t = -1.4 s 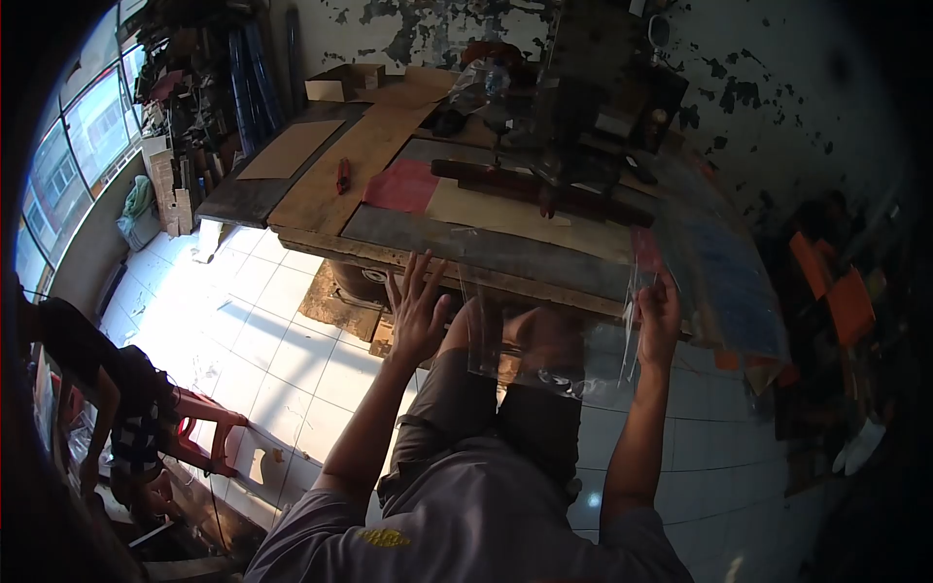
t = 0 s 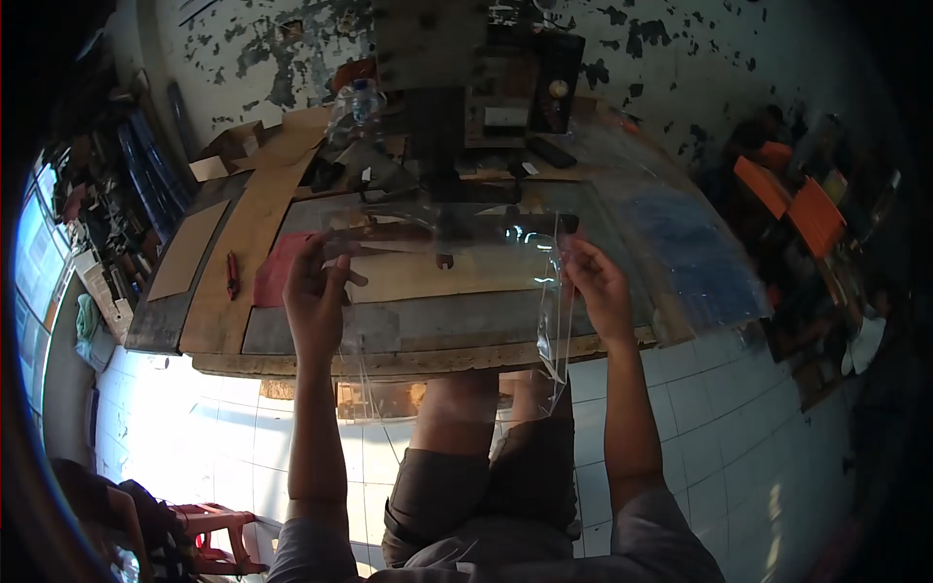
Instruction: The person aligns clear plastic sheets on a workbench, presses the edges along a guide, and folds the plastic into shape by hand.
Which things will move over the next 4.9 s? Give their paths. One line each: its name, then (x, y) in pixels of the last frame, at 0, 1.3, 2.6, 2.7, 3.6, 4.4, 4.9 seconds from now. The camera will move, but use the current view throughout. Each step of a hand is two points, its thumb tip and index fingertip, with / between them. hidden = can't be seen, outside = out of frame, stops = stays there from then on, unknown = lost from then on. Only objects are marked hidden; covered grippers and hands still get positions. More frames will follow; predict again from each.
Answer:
clear plastic bag: (449, 313) (472, 388) (470, 397) (469, 396) (105, 492) hidden hidden
left hand: (344, 258)/(332, 232) (390, 315)/(398, 319) (378, 309)/(382, 322) (381, 311)/(383, 324) unknown
right hand: (570, 267)/(569, 243) (560, 298)/(558, 298) (561, 288)/(558, 293) (560, 286)/(558, 293) (551, 285)/(545, 288) (550, 297)/(546, 296) (548, 299)/(545, 297)

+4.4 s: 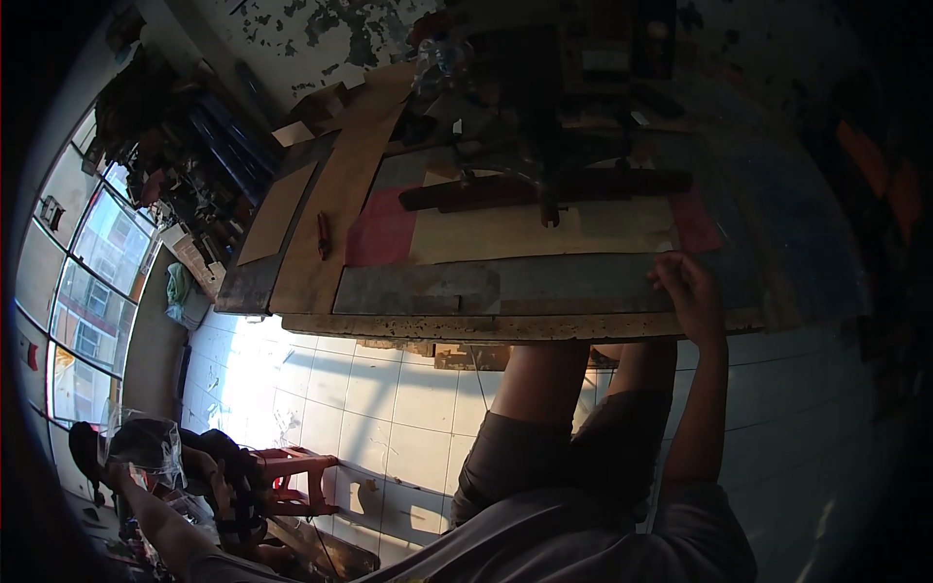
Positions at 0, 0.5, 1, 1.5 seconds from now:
clear plastic bag: (149, 452) (161, 482) (144, 538) (166, 518)
left hand: (116, 470)/(117, 487) (110, 466)/(108, 489) (96, 428)/(88, 456) (256, 237)/(222, 231)

